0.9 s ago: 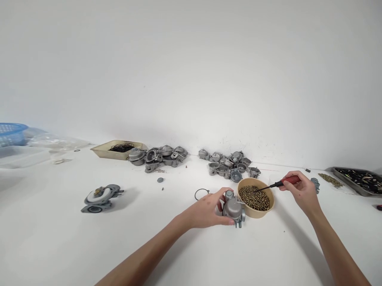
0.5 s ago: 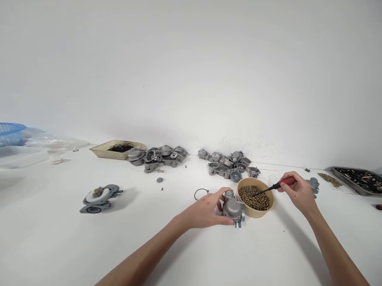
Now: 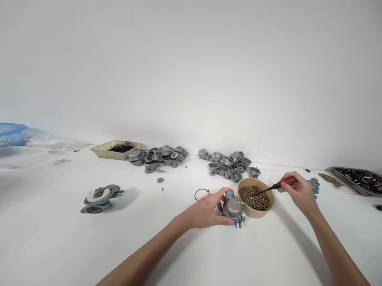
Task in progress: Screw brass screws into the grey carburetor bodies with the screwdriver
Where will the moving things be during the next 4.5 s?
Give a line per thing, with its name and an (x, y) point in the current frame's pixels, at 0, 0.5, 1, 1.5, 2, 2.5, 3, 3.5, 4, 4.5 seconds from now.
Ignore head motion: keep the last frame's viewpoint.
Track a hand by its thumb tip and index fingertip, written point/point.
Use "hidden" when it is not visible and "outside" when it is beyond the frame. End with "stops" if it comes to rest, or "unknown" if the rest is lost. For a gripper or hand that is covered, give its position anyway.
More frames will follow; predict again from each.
left hand: (235, 224)/(234, 195) (235, 226)/(234, 192) (242, 210)/(237, 199) (238, 204)/(234, 204) (227, 205)/(227, 211) (232, 212)/(230, 217) (228, 213)/(228, 220) (231, 212)/(227, 220) (232, 212)/(228, 219) (228, 210)/(227, 219)

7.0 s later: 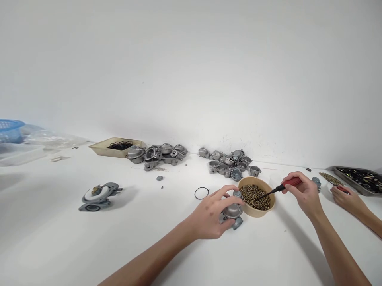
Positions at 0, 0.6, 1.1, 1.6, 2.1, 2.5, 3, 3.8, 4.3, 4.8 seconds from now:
red-handled screwdriver: (282, 188) (283, 187) (287, 186) (277, 188) (276, 190) (275, 190) (275, 191) (271, 168) (254, 178) (249, 179)
left hand: (230, 219)/(243, 206) (229, 219)/(242, 203) (239, 222)/(241, 195) (239, 222)/(240, 191) (240, 221)/(238, 190) (240, 223)/(239, 190) (239, 222)/(239, 191) (233, 224)/(245, 202) (232, 221)/(243, 196) (232, 223)/(239, 194)
right hand: (284, 182)/(286, 181) (286, 181)/(287, 180) (290, 182)/(292, 178) (282, 184)/(283, 181) (280, 185)/(281, 182) (280, 185)/(281, 182) (278, 186)/(279, 183) (273, 163)/(273, 149) (253, 172)/(248, 157) (248, 174)/(243, 160)

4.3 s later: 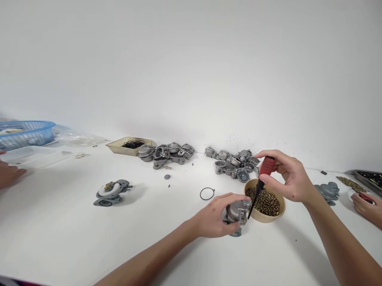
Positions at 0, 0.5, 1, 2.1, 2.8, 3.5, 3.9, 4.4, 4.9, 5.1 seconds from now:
red-handled screwdriver: (261, 182) (256, 183) (256, 183) (250, 190) (252, 193) (252, 195) (254, 194) (253, 196) (258, 202) (260, 196)
left hand: (237, 226)/(249, 200) (238, 228)/(245, 197) (237, 228)/(245, 200) (243, 241)/(252, 209) (243, 241)/(251, 209) (244, 240)/(252, 209) (244, 241)/(251, 210) (244, 242)/(251, 210) (245, 243)/(252, 211) (244, 240)/(252, 208)
right hand: (260, 175)/(255, 159) (255, 177)/(250, 161) (255, 176)/(247, 160) (255, 185)/(244, 169) (255, 186)/(245, 172) (253, 188)/(244, 171) (255, 193)/(250, 166) (256, 191)/(249, 179) (270, 158)/(271, 191) (277, 153)/(275, 184)

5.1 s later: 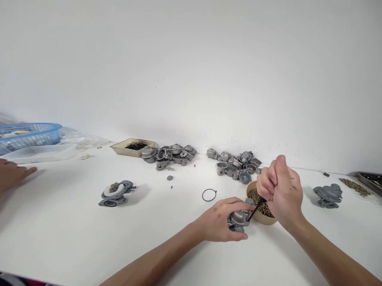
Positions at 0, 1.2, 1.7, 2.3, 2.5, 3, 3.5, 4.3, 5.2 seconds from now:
red-handled screwdriver: (263, 198) (255, 185) (251, 195) (248, 195) (248, 194) (246, 195) (244, 195) (247, 200) (253, 182)
grey carburetor body with domed cover: (239, 218) (235, 213) (241, 212) (241, 213) (241, 213) (241, 213) (241, 213) (241, 213) (239, 208)
left hand: (247, 241)/(255, 209) (236, 233)/(246, 202) (246, 228)/(240, 200) (245, 230)/(241, 200) (245, 229)/(241, 200) (245, 228)/(242, 196) (245, 229)/(242, 195) (247, 229)/(243, 197) (246, 220)/(244, 195)
right hand: (279, 155)/(278, 186) (256, 175)/(249, 167) (254, 184)/(250, 179) (248, 185)/(243, 181) (249, 187)/(244, 182) (250, 193)/(236, 175) (243, 194)/(238, 173) (262, 185)/(246, 186) (257, 170)/(257, 167)

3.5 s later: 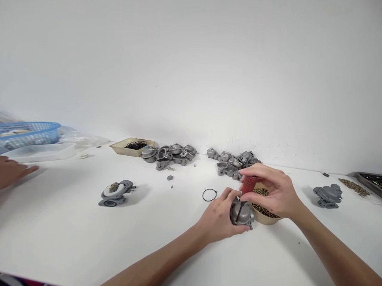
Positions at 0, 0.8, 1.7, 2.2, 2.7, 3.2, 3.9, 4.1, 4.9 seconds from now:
red-handled screwdriver: (245, 195) (248, 200) (254, 182) (256, 177) (256, 179) (253, 182) (250, 182) (251, 183) (281, 176)
grey carburetor body with domed cover: (242, 213) (242, 214) (239, 208) (237, 206) (238, 207) (239, 212) (238, 208) (238, 208) (238, 214)
left hand: (245, 229)/(243, 195) (247, 229)/(244, 197) (246, 220)/(244, 195) (244, 217)/(241, 193) (244, 219)/(242, 195) (248, 229)/(246, 201) (245, 217)/(242, 196) (245, 216)/(242, 198) (245, 231)/(246, 203)
right hand: (244, 194)/(240, 174) (264, 185)/(248, 186) (258, 170)/(258, 168) (258, 162)/(257, 165) (258, 162)/(256, 163) (260, 166)/(250, 158) (254, 166)/(251, 164) (254, 166)/(251, 164) (285, 179)/(289, 177)

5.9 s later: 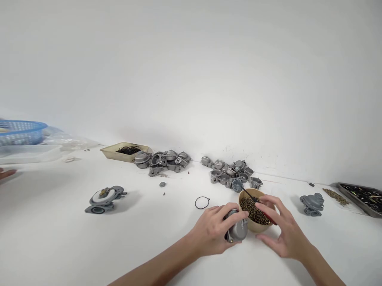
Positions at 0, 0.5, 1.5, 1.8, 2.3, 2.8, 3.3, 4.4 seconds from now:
grey carburetor body with domed cover: (236, 227) (243, 234) (322, 213) (336, 209) (331, 207) (331, 206) (331, 207) (327, 203)
left hand: (242, 240)/(246, 214) (241, 234)/(252, 218) (228, 234)/(221, 238) (225, 235)/(223, 240) (226, 236)/(224, 243) stops
right hand: (259, 229)/(254, 206) (248, 242)/(240, 229) unknown

